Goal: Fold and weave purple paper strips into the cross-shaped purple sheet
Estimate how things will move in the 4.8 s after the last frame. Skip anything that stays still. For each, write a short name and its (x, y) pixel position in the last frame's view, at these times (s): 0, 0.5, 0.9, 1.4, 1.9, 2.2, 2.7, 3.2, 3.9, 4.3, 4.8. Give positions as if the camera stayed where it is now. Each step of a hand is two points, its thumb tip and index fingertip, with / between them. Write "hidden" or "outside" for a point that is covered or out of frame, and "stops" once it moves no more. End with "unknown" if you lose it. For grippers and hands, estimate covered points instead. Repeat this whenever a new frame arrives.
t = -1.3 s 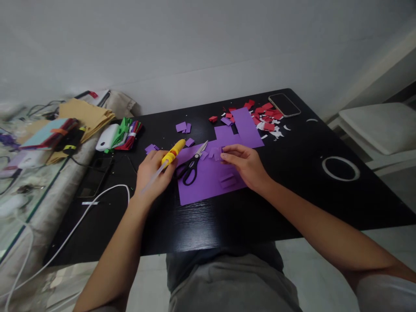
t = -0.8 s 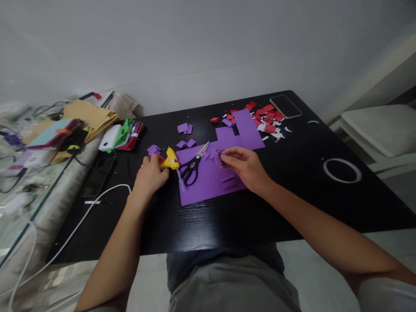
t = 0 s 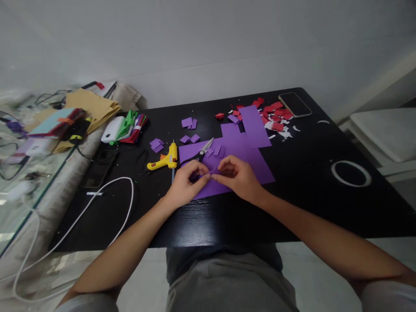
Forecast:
right hand: (210, 178)/(221, 170) (211, 179)/(218, 169) (211, 177)/(219, 168) (211, 181)/(217, 168) (211, 182)/(214, 167) (211, 181)/(215, 164) (211, 181)/(214, 164) (210, 180)/(215, 174) (210, 181)/(215, 178) stops

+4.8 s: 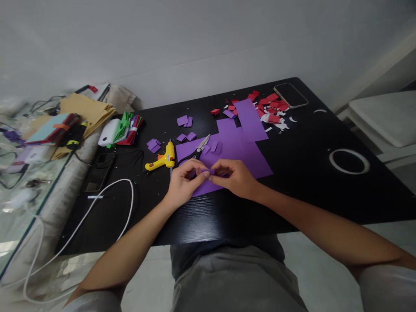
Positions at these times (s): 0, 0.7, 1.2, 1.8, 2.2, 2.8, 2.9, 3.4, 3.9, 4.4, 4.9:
yellow hot glue gun: (167, 158) (167, 158) (167, 158) (167, 158) (167, 158) (167, 158) (167, 158) (170, 153) (167, 151) (171, 149) (191, 162)
small folded purple paper piece: (210, 172) (213, 171) (213, 171) (211, 166) (210, 170) (209, 169) (209, 170) (217, 162) (220, 157) (216, 148) (216, 149)
left hand: (210, 173)/(207, 172) (210, 173)/(208, 171) (210, 172)/(208, 171) (209, 174)/(208, 170) (207, 172)/(206, 172) (208, 173)/(206, 174) (208, 173)/(207, 174) (167, 162)/(164, 151) (167, 160)/(163, 152) (178, 156)/(180, 156) (194, 167)/(193, 168)
right hand: (207, 178)/(210, 176) (206, 179)/(214, 170) (208, 177)/(213, 170) (211, 169)/(212, 166) (208, 176)/(211, 172) (209, 171)/(211, 172) (209, 172)/(211, 172) (218, 158)/(221, 153) (215, 164)/(221, 153) (218, 155)/(219, 148) (219, 155)/(220, 145)

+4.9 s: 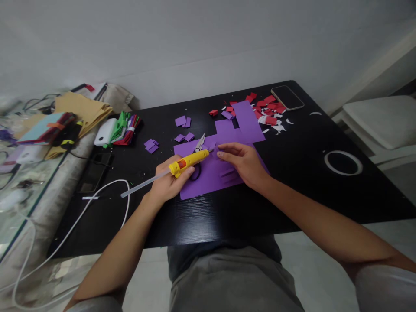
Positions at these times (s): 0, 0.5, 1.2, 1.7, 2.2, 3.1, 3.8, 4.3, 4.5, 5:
yellow hot glue gun: (188, 162) (189, 161) (194, 167) (194, 167) (185, 158) (163, 158) stops
small folded purple paper piece: (214, 150) (214, 150) (215, 149) (214, 150) (217, 148) (207, 165) stops
left hand: (192, 167)/(191, 169) (193, 167)/(192, 169) (197, 174)/(195, 173) (199, 174)/(196, 174) (189, 166)/(185, 162) (201, 171)/(200, 163) (204, 172)/(200, 174) (205, 170)/(200, 174) (202, 168)/(199, 172) (205, 171)/(202, 174)
right hand: (217, 156)/(218, 146) (216, 157)/(218, 147) (219, 152)/(220, 144) (218, 153)/(219, 145) (219, 151)/(221, 144) (208, 171)/(216, 161) (207, 173)/(214, 161) (208, 173)/(212, 160) (212, 168)/(211, 160) (207, 171)/(212, 173)

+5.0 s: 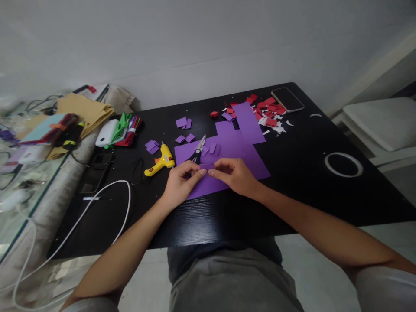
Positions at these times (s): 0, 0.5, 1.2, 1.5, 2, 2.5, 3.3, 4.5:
small folded purple paper piece: (207, 166) (206, 167) (206, 166) (207, 165) (210, 161) (207, 164) (206, 165) (216, 157)
left hand: (205, 172)/(202, 175) (205, 172)/(203, 173) (205, 170)/(202, 172) (206, 171)/(203, 172) (194, 160)/(194, 170) (203, 171)/(203, 166) (204, 170)/(202, 172) (164, 164)/(159, 154)
right hand: (208, 172)/(212, 175) (207, 172)/(210, 172) (207, 173)/(210, 172) (208, 170)/(212, 172) (209, 168)/(214, 169) (208, 169)/(211, 170) (207, 173)/(209, 169) (216, 159)/(219, 155)

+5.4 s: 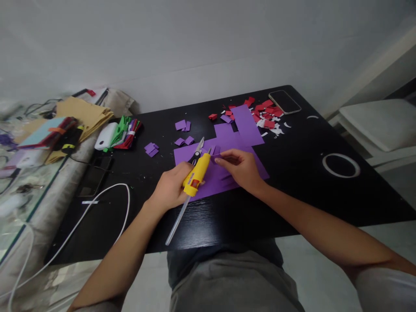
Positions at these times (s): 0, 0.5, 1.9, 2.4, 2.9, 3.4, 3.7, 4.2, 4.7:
yellow hot glue gun: (197, 174) (204, 177) (185, 160) (164, 157) (158, 161) stops
small folded purple paper piece: (214, 159) (217, 161) (215, 158) (212, 161) (205, 174) (207, 173) (210, 167) (211, 163) (210, 163)
left hand: (200, 183)/(198, 179) (201, 184)/(201, 179) (182, 169)/(178, 164) (163, 167)/(157, 160) (199, 176)/(204, 171) (193, 171)/(195, 174) (172, 158)/(172, 167) (174, 156)/(171, 155) (190, 165)/(186, 155)
right hand: (214, 160)/(217, 158) (212, 161)/(215, 160) (215, 159)/(218, 157) (215, 162)/(214, 157) (208, 175)/(207, 171) (208, 175)/(206, 171) (210, 170)/(210, 165) (213, 164)/(213, 160) (212, 165)/(211, 160)

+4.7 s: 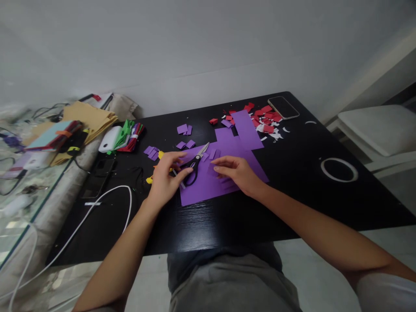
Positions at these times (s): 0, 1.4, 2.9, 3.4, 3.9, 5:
small folded purple paper piece: (211, 166) (207, 173) stops
left hand: (191, 168)/(187, 158) (205, 177)/(202, 178) (204, 178)/(203, 178) (202, 177)/(201, 177) (200, 175)/(201, 177) (207, 179)/(204, 180)
right hand: (213, 168)/(211, 163) (207, 179)/(208, 174) (209, 176)/(209, 176) (208, 182)/(207, 172) (208, 179)/(210, 173) (209, 176)/(212, 170)

